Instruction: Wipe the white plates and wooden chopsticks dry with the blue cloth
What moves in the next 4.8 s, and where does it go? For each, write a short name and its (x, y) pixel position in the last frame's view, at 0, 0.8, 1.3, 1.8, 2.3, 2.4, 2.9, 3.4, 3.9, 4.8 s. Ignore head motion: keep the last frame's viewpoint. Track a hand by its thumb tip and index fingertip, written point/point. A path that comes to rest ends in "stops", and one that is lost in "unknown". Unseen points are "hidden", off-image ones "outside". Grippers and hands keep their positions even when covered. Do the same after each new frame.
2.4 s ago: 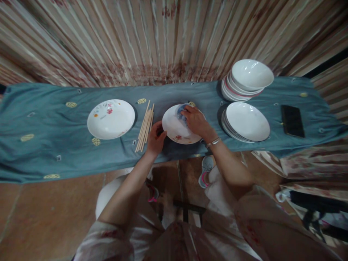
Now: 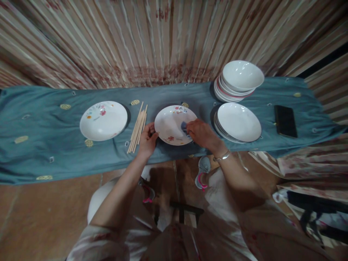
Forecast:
blue cloth: (185, 128) (178, 115) (165, 121) (170, 135) (181, 134) (182, 132) (184, 125) (181, 121) (169, 128) (184, 124)
right hand: (189, 130)/(186, 135) (182, 122)/(176, 119) (171, 133)/(162, 130) (177, 138)/(172, 143) (185, 134)/(182, 139) (186, 132)/(183, 137) (187, 128)/(184, 132) (186, 126)/(179, 127) (176, 132)/(169, 136) (187, 126)/(184, 130)

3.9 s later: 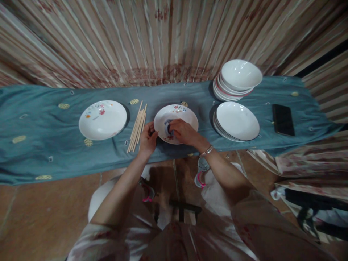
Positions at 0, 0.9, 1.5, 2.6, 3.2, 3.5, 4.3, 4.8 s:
blue cloth: (169, 128) (183, 123) (176, 118) (161, 114) (155, 127) (162, 137) (188, 137) (193, 126)
left hand: (160, 131)/(156, 124) (160, 131)/(157, 123) (159, 133)/(156, 124) (159, 132)/(157, 124) (152, 128)/(153, 124) (153, 127)/(155, 124) (158, 131)/(156, 124) (158, 131)/(156, 124)
right hand: (175, 131)/(168, 135) (186, 125)/(183, 129) (180, 121)/(174, 125) (169, 125)/(158, 114) (163, 134)/(151, 133) (170, 142)/(159, 145) (195, 143)/(190, 147) (201, 133)/(194, 136)

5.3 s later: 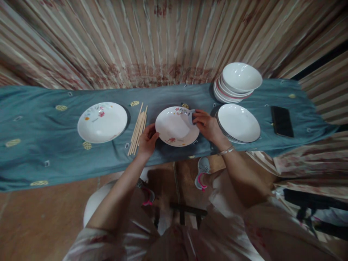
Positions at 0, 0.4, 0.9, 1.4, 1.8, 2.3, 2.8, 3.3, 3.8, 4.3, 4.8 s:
white floral plate: (177, 126) (177, 127) (177, 126) (178, 127) (178, 126) (178, 127) (177, 127) (177, 126) (177, 123) (178, 116) (178, 116)
blue cloth: (191, 117) (187, 113) (180, 111) (171, 113) (165, 117) (160, 128) (182, 132) (195, 120) (205, 113) (206, 110) (190, 97)
left hand: (160, 133)/(158, 126) (160, 133)/(158, 126) (160, 134)/(158, 126) (161, 134)/(158, 126) (161, 134)/(159, 126) (160, 133)/(159, 126) (163, 134)/(155, 123) (181, 150)/(185, 146) (180, 142)/(185, 141) (176, 128)/(176, 127) (176, 128)/(173, 123)
right hand: (198, 123)/(191, 126) (192, 118)/(186, 121) (183, 114)/(178, 119) (175, 116)/(170, 120) (170, 121)/(163, 124) (168, 130)/(161, 136) (186, 127)/(181, 128) (198, 116)/(194, 119) (213, 104)/(207, 110) (209, 110)/(209, 108) (193, 104)/(188, 92)

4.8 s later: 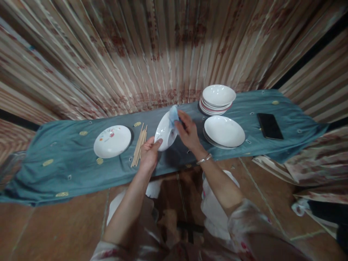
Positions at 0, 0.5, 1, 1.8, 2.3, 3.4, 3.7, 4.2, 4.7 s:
blue cloth: (174, 116) (165, 121) (169, 114) (174, 119) (177, 132) (178, 115) (174, 117) (153, 134) (162, 124)
left hand: (165, 139)/(164, 136) (163, 143)/(162, 141) (161, 144)/(160, 143) (161, 148)/(159, 147) (159, 148)/(158, 146) (149, 138)/(152, 132) (150, 135)/(154, 134) stops
right hand: (176, 121)/(172, 113) (163, 130)/(159, 117) (170, 122)/(166, 110) (175, 116)/(169, 118) (176, 120)/(171, 125) (177, 116)/(174, 113) (173, 120)/(170, 112) (149, 147)/(144, 134) (157, 135)/(153, 122)

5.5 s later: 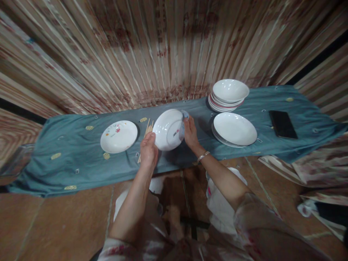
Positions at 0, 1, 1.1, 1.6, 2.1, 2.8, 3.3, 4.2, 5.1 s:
white floral plate: (169, 130) (177, 125) (179, 124) (176, 128) (172, 129) (170, 129) (170, 129) (175, 127) (174, 128)
blue cloth: (185, 116) (194, 112) (195, 110) (189, 108) (180, 112) (178, 114) (187, 118) (193, 117) (188, 112)
left hand: (156, 132)/(156, 134) (166, 135)/(165, 132) (168, 135)/(167, 133) (164, 135)/(164, 127) (160, 131)/(161, 130) (158, 131)/(158, 132) (158, 130)/(157, 133) (160, 130)/(164, 130) (160, 130)/(160, 128)
right hand: (186, 119)/(182, 113) (197, 110)/(188, 112) (198, 108)/(189, 111) (193, 110)/(185, 106) (177, 123)/(174, 107) (176, 122)/(173, 109) (189, 118)/(183, 112) (195, 115)/(186, 115) (191, 113)/(184, 108)

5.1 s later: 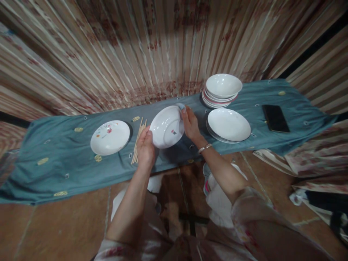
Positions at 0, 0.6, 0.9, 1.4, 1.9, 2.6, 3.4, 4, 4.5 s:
blue cloth: (181, 109) (174, 111) (155, 127) (166, 116) (178, 112) (181, 118) (186, 115) (186, 109) (176, 110)
left hand: (152, 130)/(152, 127) (152, 129)/(154, 130) (147, 129)/(152, 128) (147, 127)/(155, 128) (149, 129)/(151, 130) (148, 130)/(148, 132) (157, 131)/(158, 130) (160, 134)/(155, 124) (152, 132)/(152, 127)
right hand: (184, 110)/(177, 105) (167, 124)/(166, 106) (150, 142)/(147, 127) (161, 127)/(157, 113) (176, 118)/(175, 105) (180, 119)/(178, 112) (189, 111)/(180, 113) (191, 107)/(182, 108) (175, 115)/(170, 106)

